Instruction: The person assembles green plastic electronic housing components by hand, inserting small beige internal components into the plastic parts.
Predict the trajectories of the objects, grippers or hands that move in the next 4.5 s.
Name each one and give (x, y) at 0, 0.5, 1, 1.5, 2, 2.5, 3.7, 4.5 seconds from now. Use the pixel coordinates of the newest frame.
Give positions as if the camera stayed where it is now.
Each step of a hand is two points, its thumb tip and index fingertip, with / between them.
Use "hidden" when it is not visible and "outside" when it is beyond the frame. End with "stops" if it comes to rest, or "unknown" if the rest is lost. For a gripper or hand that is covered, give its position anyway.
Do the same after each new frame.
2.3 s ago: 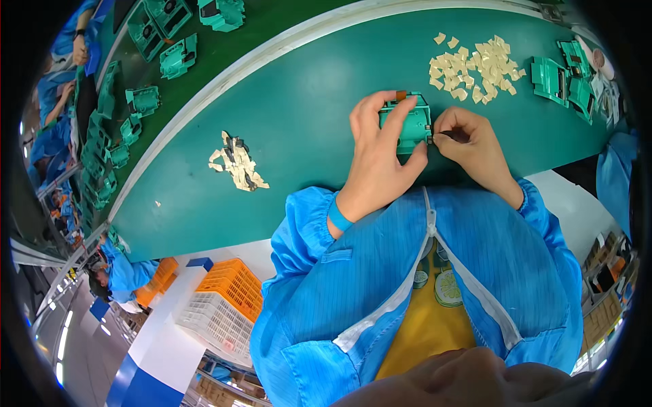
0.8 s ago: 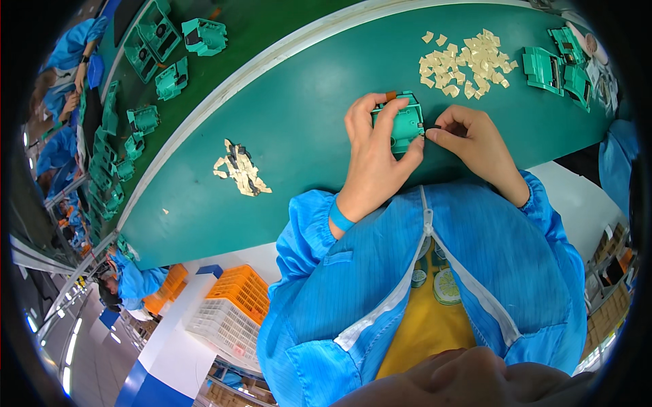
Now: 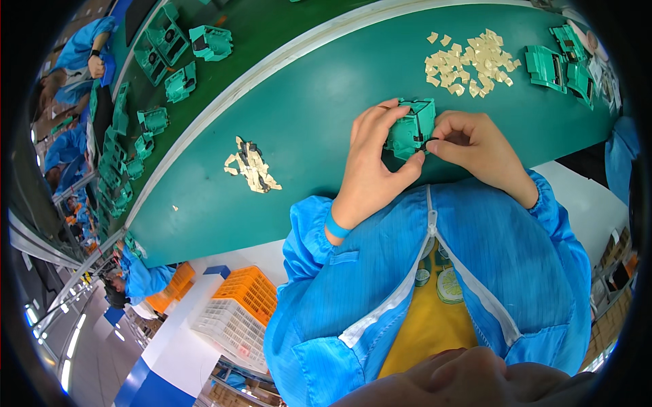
green plastic housing: (411, 128) (410, 129) (407, 128) (406, 128) (385, 89) outside outside outside
small black flex strip: hidden hidden hidden hidden hidden hidden (391, 115) (453, 106)
left hand: (414, 159)/(407, 109) (408, 156)/(401, 112) (407, 152)/(399, 113) (408, 153)/(399, 113) (409, 125)/(389, 80) (334, 140)/(324, 129) (375, 120)/(380, 109) (442, 112)/(447, 107)
right hand: (431, 146)/(436, 149) (429, 151)/(433, 151) (426, 149)/(431, 148) (429, 136)/(439, 123) (407, 106)/(413, 81) outside (397, 115)/(393, 124) (465, 109)/(462, 105)

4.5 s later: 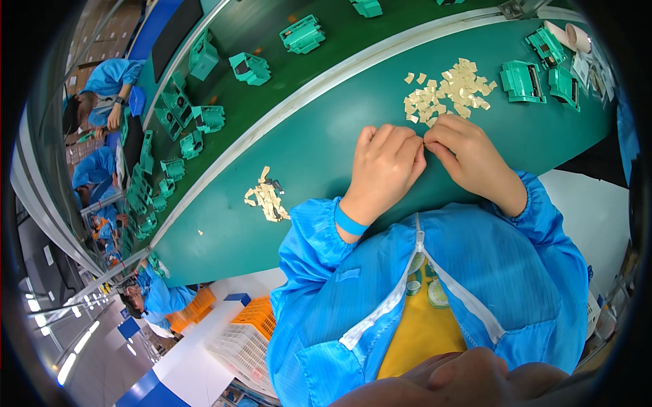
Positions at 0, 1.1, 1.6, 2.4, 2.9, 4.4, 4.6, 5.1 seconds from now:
green plastic housing: hidden hidden hidden outside outside (384, 143) (389, 136) (399, 138)
small black flex strip: (424, 142) (442, 122) (439, 125) (433, 109) (430, 100) (436, 145) (428, 141) (426, 144)
left hand: (416, 150)/(418, 144) (436, 134)/(435, 128) (434, 134)/(435, 128) (417, 116)/(416, 114) (422, 121)/(421, 115) (372, 163)/(371, 131) (397, 168)/(377, 128) (409, 157)/(399, 122)
right hand: (435, 144)/(432, 141) (450, 123)/(451, 116) (451, 134)/(452, 127) (447, 73)/(455, 75) (430, 89)/(438, 98) (439, 136)/(443, 141) (437, 135)/(436, 138) (430, 143)/(433, 142)

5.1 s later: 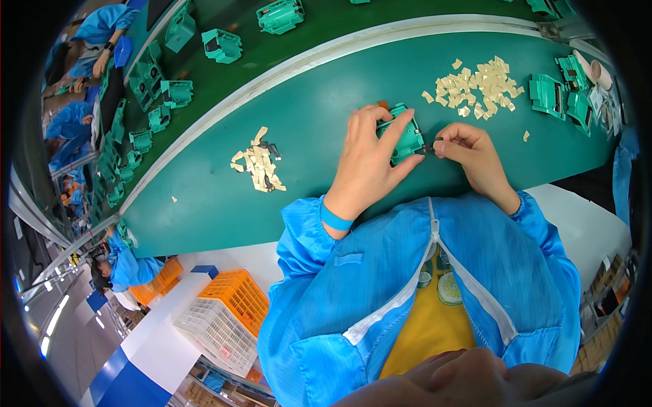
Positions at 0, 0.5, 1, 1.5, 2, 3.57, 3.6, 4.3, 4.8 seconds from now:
green plastic housing: (401, 133) (406, 137) (408, 138) (407, 136) (406, 135) (408, 130) (408, 130) (415, 132) (407, 134)
left hand: (412, 158)/(410, 117) (413, 154)/(413, 116) (413, 151)/(414, 118) (413, 149)/(414, 116) (413, 148)/(413, 117) (415, 145)/(415, 113) (415, 144)/(415, 113) (422, 159)/(419, 112) (405, 160)/(406, 118)
right hand: (437, 146)/(440, 146) (431, 140)/(439, 140) (430, 143)/(440, 142) (429, 143)/(438, 142) (429, 143)/(439, 142) (440, 131)/(451, 128) (442, 128)/(453, 125) (435, 141)/(442, 143) (425, 148)/(432, 150)

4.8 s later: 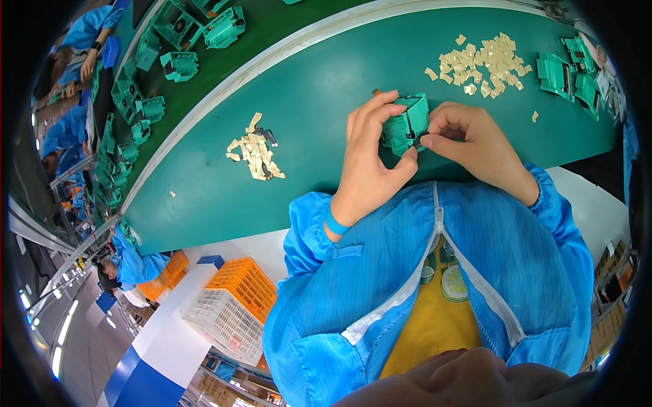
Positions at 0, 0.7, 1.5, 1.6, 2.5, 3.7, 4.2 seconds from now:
green plastic housing: (406, 124) (405, 123) outside outside hidden outside outside
small black flex strip: hidden hidden hidden hidden (279, 129) (451, 87) (460, 96)
left hand: (405, 153)/(404, 108) (403, 149)/(399, 109) (391, 136)/(389, 119) (366, 115)/(362, 100) (281, 127)/(271, 126) (442, 90)/(441, 78) (449, 98)/(456, 90)
right hand: (427, 141)/(434, 142) (423, 135)/(433, 127) outside outside (430, 349)/(480, 292) (453, 99)/(448, 95) (465, 101)/(462, 96)

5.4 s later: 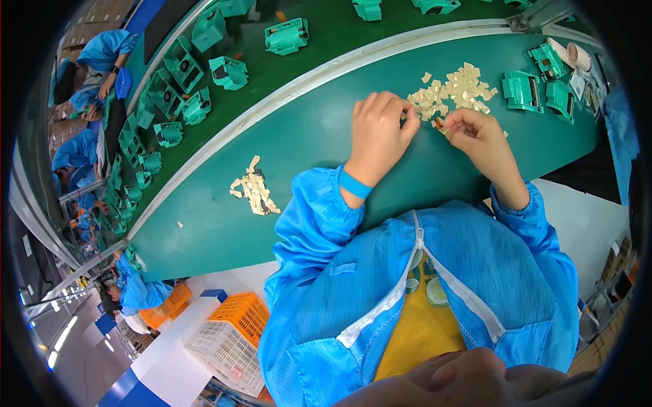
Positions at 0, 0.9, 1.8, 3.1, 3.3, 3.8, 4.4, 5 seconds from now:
green plastic housing: (436, 4) (436, 4) (436, 4) (436, 4) (436, 4) (400, 21) (412, 134) (416, 138)
small black flex strip: (439, 125) (438, 122) (436, 123) (431, 106) (444, 61) outside (362, 32) (522, 158)
left hand: (407, 113)/(407, 110) (429, 134)/(434, 107) (431, 130)/(435, 109) (419, 119)/(430, 107) (422, 129)/(427, 115) (397, 118)/(391, 101) (389, 160)/(381, 144) (413, 168)/(401, 126)
right hand: (447, 133)/(442, 130) (450, 125)/(449, 113) (445, 130)/(443, 125) (429, 106)/(433, 117) (447, 60)/(444, 65) (412, 35)/outside (421, 109)/(376, 41) (600, 233)/(526, 192)

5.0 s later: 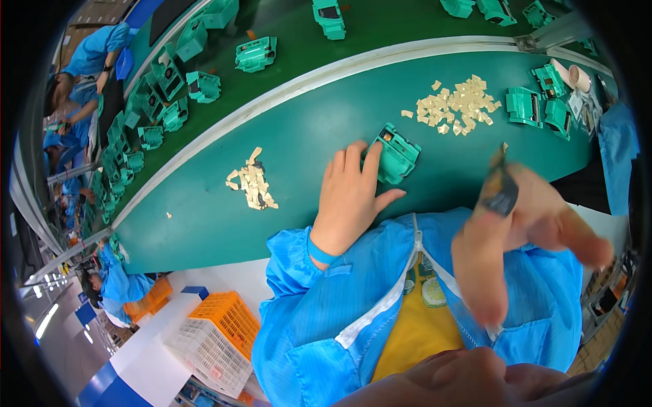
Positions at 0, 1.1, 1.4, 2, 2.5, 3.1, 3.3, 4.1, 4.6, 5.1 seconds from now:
green plastic housing: (392, 156) (398, 161) (398, 162) (399, 162) (398, 162) (397, 162) (398, 161) (389, 162) (394, 157) (405, 151)
small black flex strip: (499, 188) (427, 165) (427, 167) (427, 166) (425, 167) (425, 167) (424, 165) (413, 163) (408, 160) hidden
left hand: (388, 186)/(377, 143) (406, 179)/(404, 143) (405, 179)/(403, 144) (407, 179)/(403, 144) (407, 178)/(402, 146) (406, 178)/(402, 145) (407, 176)/(402, 145) (399, 176)/(392, 145) (404, 174)/(394, 138) (414, 175)/(400, 134)
right hand: (581, 266)/(499, 227) (425, 170)/(433, 168) (423, 172)/(434, 169) (422, 171)/(432, 168) (421, 172)/(431, 168) (420, 174)/(429, 170) (421, 172)/(430, 169) (414, 169)/(421, 166) (412, 164)/(414, 161) (422, 164)/(422, 160)

